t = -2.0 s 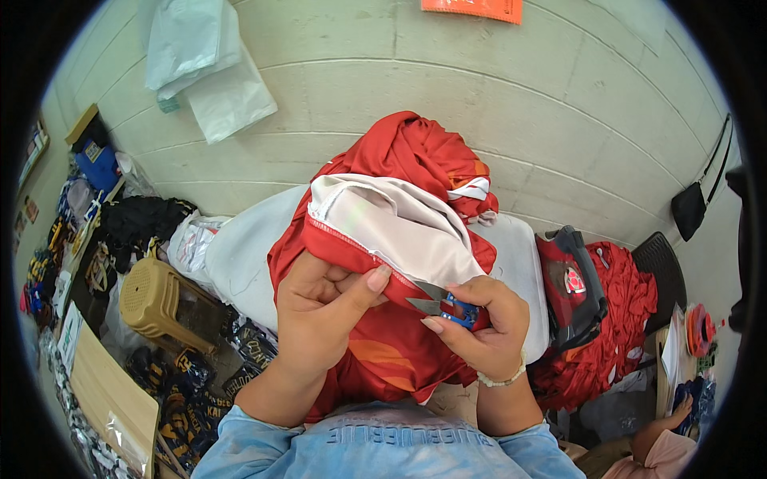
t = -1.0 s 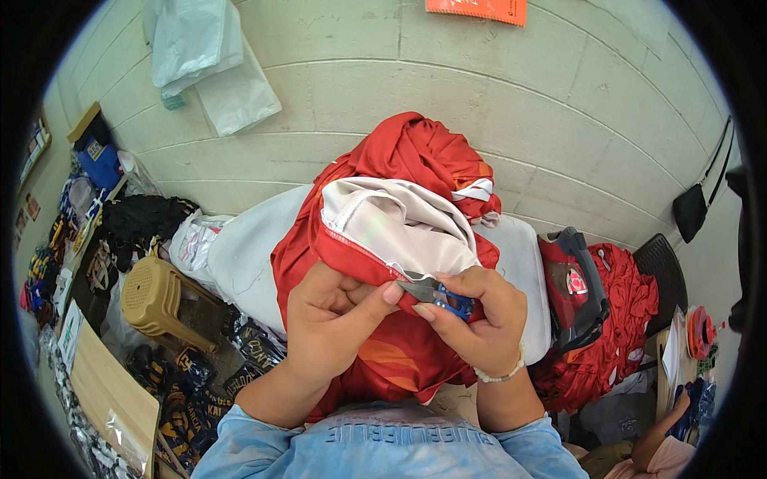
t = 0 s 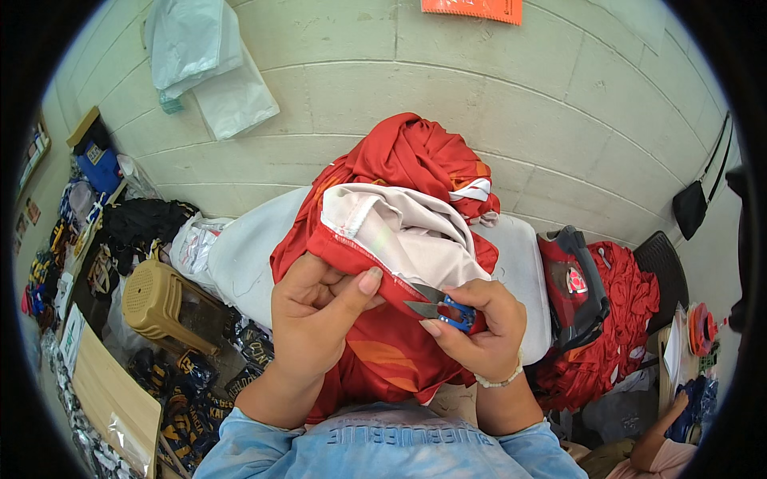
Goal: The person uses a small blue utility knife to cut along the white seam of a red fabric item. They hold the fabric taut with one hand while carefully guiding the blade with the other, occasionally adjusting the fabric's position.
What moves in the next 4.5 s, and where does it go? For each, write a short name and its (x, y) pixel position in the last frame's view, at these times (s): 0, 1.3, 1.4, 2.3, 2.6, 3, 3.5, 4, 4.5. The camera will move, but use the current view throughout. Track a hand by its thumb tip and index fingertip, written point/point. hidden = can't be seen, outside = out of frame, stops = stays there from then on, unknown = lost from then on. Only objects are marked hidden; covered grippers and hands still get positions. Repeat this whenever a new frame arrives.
blue thread snips: (446, 309) (456, 291) (460, 278) (464, 299) (443, 310) (440, 310) (439, 305) (459, 314) (439, 312)
left hand: (369, 278)/(367, 247) (385, 292)/(381, 249) (388, 292)/(381, 247) (370, 276)/(371, 229) (381, 291)/(384, 237) (381, 284)/(378, 231) (382, 286)/(374, 233) (374, 278)/(368, 225) (370, 281)/(375, 229)
right hand: (424, 326)/(452, 296) (431, 310)/(448, 279) (439, 305)/(446, 268) (438, 311)/(458, 291) (418, 330)/(451, 296) (413, 332)/(447, 298) (414, 322)/(445, 299) (423, 325)/(443, 308) (415, 338)/(450, 300)

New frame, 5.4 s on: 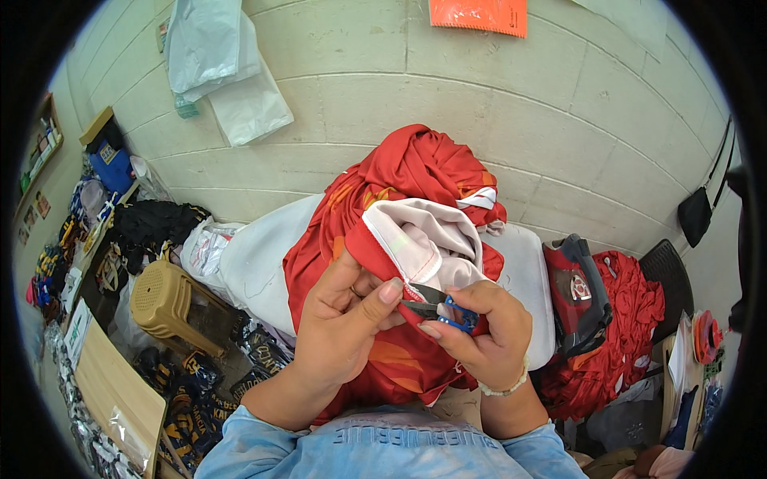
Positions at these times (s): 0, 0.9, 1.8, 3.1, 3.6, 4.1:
blue thread snips: (446, 310) (442, 307) (453, 287) (461, 313) (460, 310) (487, 285)
left hand: (392, 283)/(387, 229) (391, 285)/(385, 225) (397, 285)/(388, 228) (423, 300)/(408, 235) (422, 299)/(409, 236) (426, 293)/(409, 228)
right hand: (421, 336)/(454, 301) (419, 332)/(448, 297) (431, 312)/(454, 292) (439, 329)/(470, 306) (439, 326)/(467, 310) (468, 308)/(479, 285)

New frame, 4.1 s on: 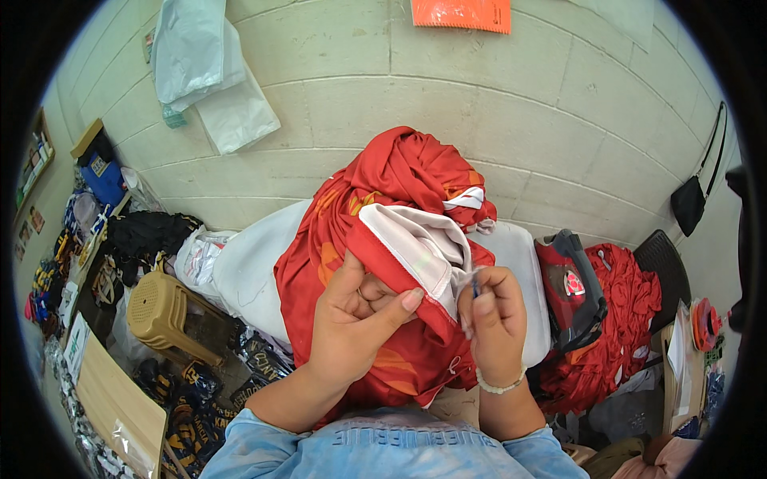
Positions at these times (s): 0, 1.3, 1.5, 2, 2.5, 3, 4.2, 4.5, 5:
blue thread snips: (476, 286) (455, 316) (456, 314) (458, 316) (460, 316) (461, 314) (460, 332) (459, 320) (480, 320)
left hand: (414, 297)/(394, 232) (417, 308)/(404, 238) (416, 308)/(404, 240) (418, 310)/(405, 241) (418, 310)/(405, 241) (419, 311)/(404, 241) (420, 327)/(401, 247) (420, 320)/(400, 242) (419, 306)/(407, 239)
right hand: (458, 310)/(468, 286) (436, 334)/(463, 308) (435, 332)/(464, 308) (441, 336)/(464, 310) (442, 335)/(463, 310) (447, 327)/(470, 306) (441, 350)/(465, 320) (443, 337)/(465, 312) (459, 325)/(479, 285)

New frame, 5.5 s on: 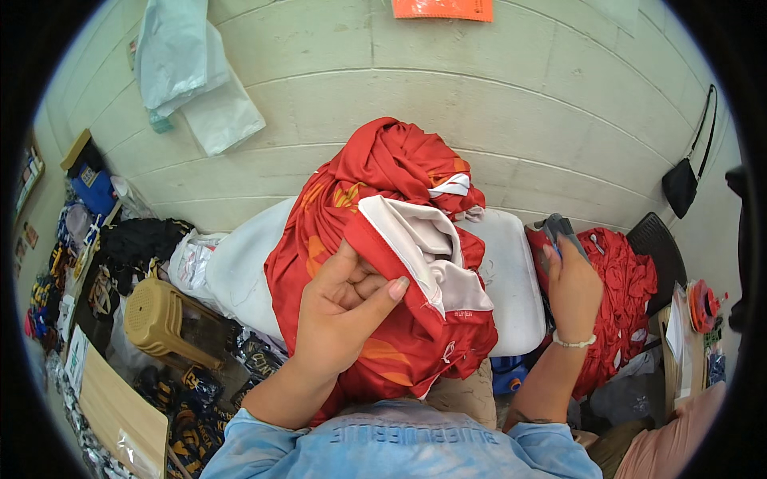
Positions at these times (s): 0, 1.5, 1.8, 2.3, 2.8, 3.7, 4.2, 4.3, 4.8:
blue thread snips: hidden (457, 316) (456, 312) (477, 317) (471, 321) (461, 312) (461, 309) (461, 305) (482, 316)
left hand: (400, 286)/(381, 220) (414, 313)/(394, 236) (416, 311)/(396, 232) (414, 292)/(396, 226) (417, 297)/(397, 223) (420, 306)/(399, 228) (419, 308)/(401, 232) (421, 305)/(400, 232) (419, 281)/(403, 216)
right hand: (547, 254)/(554, 232) (437, 330)/(460, 306) (439, 330)/(460, 306) (450, 322)/(460, 305) (450, 336)/(476, 309) (443, 328)/(464, 299) (442, 322)/(462, 300) (444, 322)/(464, 296) (457, 325)/(473, 312)

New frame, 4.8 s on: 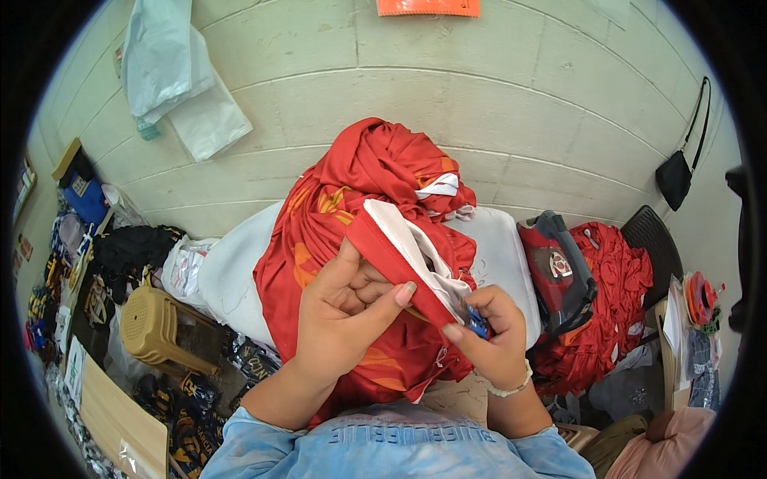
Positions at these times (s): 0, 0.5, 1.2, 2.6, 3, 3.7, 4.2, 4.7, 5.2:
blue thread snips: (473, 321) (463, 323) (459, 314) (457, 312) (459, 309) (460, 312) (457, 309) (460, 309) (476, 318)
left hand: (405, 289)/(387, 222) (409, 297)/(389, 225) (414, 311)/(393, 233) (415, 305)/(373, 222) (415, 305)/(373, 225) (410, 296)/(380, 224) (412, 303)/(387, 231) (417, 305)/(390, 231) (407, 287)/(370, 214)
right hand: (447, 331)/(464, 317) (442, 337)/(467, 310) (436, 329)/(463, 308) (436, 331)/(460, 301) (435, 323)/(463, 304) (440, 330)/(464, 302) (433, 323)/(459, 300) (439, 325)/(462, 305) (453, 331)/(473, 311)

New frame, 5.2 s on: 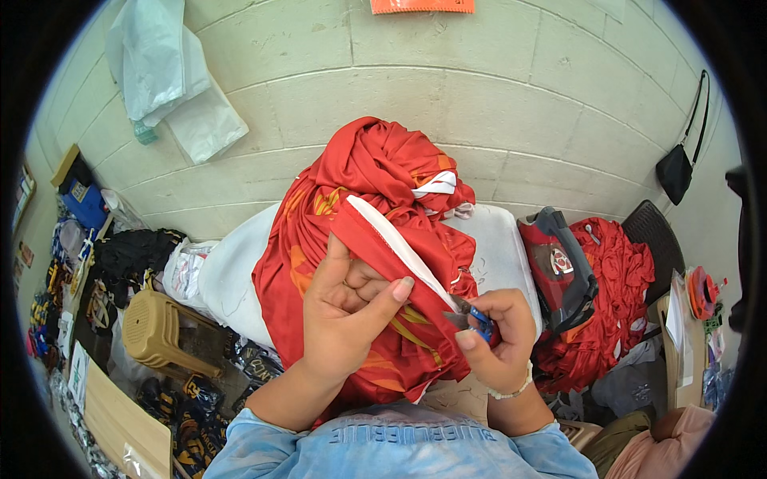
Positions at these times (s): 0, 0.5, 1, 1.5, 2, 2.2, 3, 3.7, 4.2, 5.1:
red jersey with white lining: (375, 273) (375, 273) (373, 272) (373, 273) (375, 271) (375, 271) (372, 274) (380, 278) (371, 297) (367, 291)
blue thread snips: (473, 319) (460, 317) (455, 310) (455, 304) (463, 306) (458, 307) (457, 301) (512, 352) (532, 343) (456, 323)
left hand: (402, 288)/(364, 215) (406, 295)/(363, 217) (405, 299)/(362, 222) (408, 303)/(372, 226) (404, 288)/(371, 217) (405, 292)/(369, 219) (410, 303)/(371, 226) (399, 294)/(354, 214) (370, 277)/(322, 202) (404, 322)/(376, 253)
right hand: (450, 332)/(471, 312) (440, 332)/(465, 308) (432, 323)/(457, 302) (432, 319)/(462, 302) (443, 321)/(463, 301) (438, 323)/(464, 295) (440, 319)/(462, 302) (482, 370)/(500, 356) (508, 356)/(519, 348) (437, 341)/(460, 312)

